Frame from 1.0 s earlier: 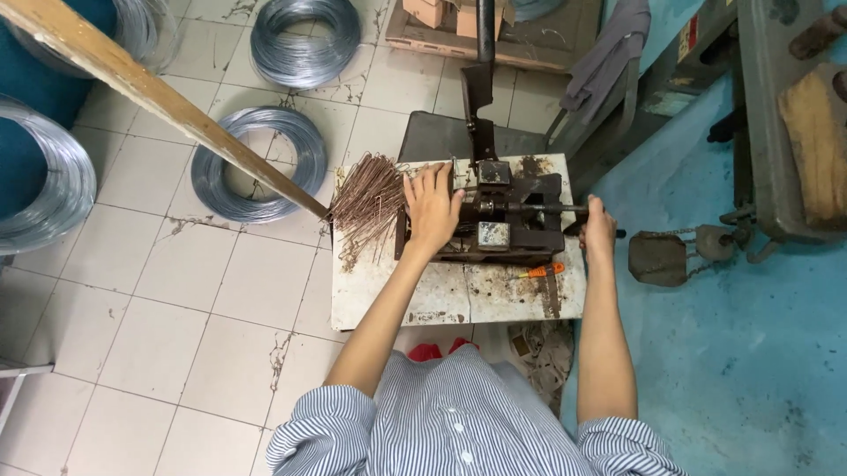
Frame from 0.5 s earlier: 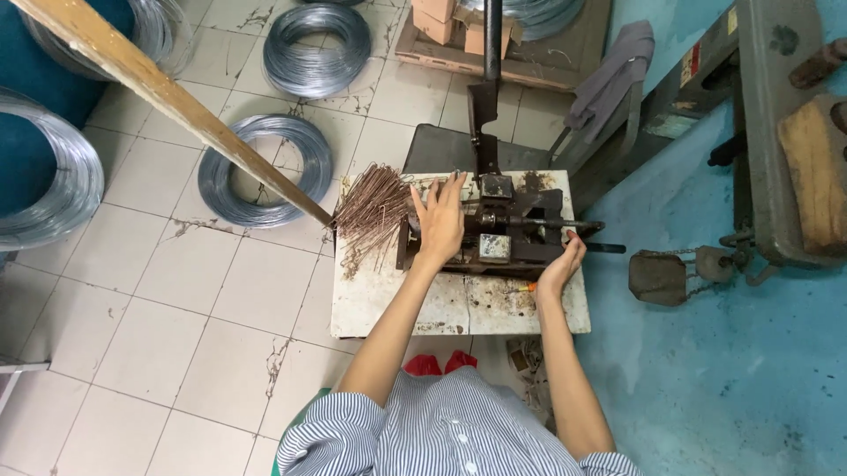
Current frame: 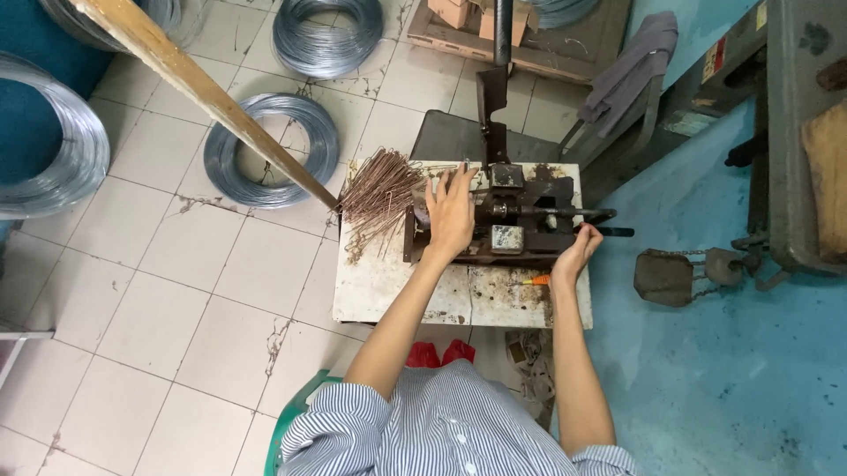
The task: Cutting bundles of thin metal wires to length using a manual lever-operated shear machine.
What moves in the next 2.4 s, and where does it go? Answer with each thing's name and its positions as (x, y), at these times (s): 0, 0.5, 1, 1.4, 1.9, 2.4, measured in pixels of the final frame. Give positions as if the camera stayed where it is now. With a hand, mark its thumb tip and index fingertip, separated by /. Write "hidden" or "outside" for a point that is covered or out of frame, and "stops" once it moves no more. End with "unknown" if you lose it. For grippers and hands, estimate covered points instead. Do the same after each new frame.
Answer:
left hand: (465, 198)/(475, 172) (407, 211)/(408, 197) (383, 216)/(371, 207) (379, 215)/(375, 211) (394, 189)/(396, 182) (407, 185)/(404, 181)
right hand: (589, 228)/(583, 228) (550, 258)/(559, 259) (428, 219)/(427, 215) stops

